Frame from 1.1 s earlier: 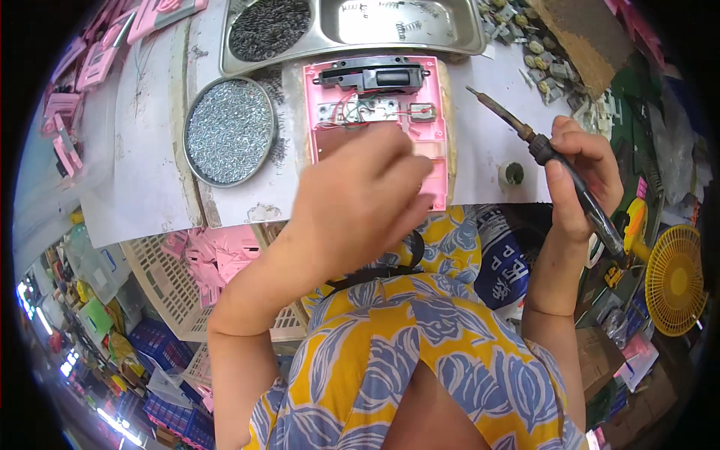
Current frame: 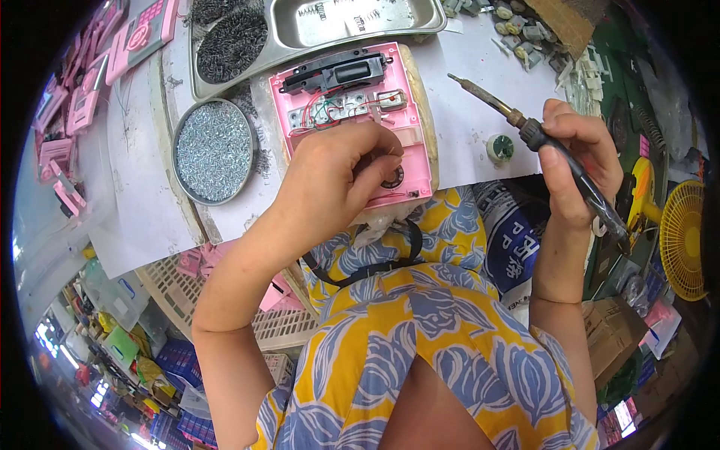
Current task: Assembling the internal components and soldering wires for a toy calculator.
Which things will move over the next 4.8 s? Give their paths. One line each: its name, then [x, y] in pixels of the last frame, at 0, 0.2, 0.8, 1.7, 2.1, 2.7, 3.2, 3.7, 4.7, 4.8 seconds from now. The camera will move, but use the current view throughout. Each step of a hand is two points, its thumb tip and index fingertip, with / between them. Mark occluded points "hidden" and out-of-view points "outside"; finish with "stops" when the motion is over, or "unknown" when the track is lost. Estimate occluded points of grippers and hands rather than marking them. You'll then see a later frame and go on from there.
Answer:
black-handled soldering iron: [544, 143] [547, 188] [497, 200] [524, 181] [528, 175] [496, 201] [524, 205] [669, 245] hidden hidden
left hand: [385, 164]/[388, 153] [384, 168]/[391, 156] [375, 174]/[384, 156] [383, 172]/[388, 158] [378, 182]/[394, 163] [379, 183]/[393, 166] [377, 183]/[389, 168] [373, 174]/[384, 164] [348, 168]/[365, 132] [337, 165]/[353, 131]
right hand: [540, 155]/[549, 123] [537, 197]/[544, 167] [486, 209]/[486, 188] [522, 191]/[525, 164] [525, 186]/[529, 159] [488, 212]/[486, 189] [517, 216]/[520, 189] [675, 226]/[677, 226] [411, 195]/[405, 164] [402, 193]/[404, 156]

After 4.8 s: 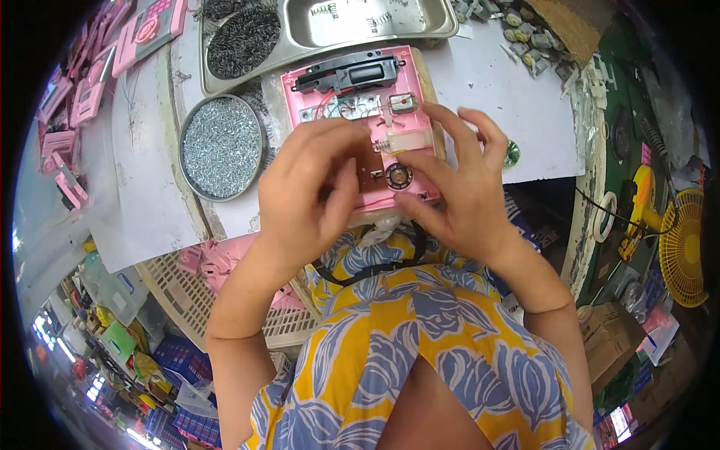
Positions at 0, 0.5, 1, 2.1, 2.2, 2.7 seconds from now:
thin red wire: [322, 107] [345, 100] hidden [318, 107] [322, 105] [335, 98]
left hand: [347, 164]/[365, 131] [354, 123]/[361, 106] [360, 122]/[379, 103] [332, 109]/[323, 103] [332, 106]/[322, 98] [325, 105]/[317, 102]
right hand: [409, 194]/[413, 157] [412, 101]/[433, 100] [415, 111]/[419, 105] [425, 104]/[435, 103] [492, 103]/[489, 98] [668, 175]/[667, 174]

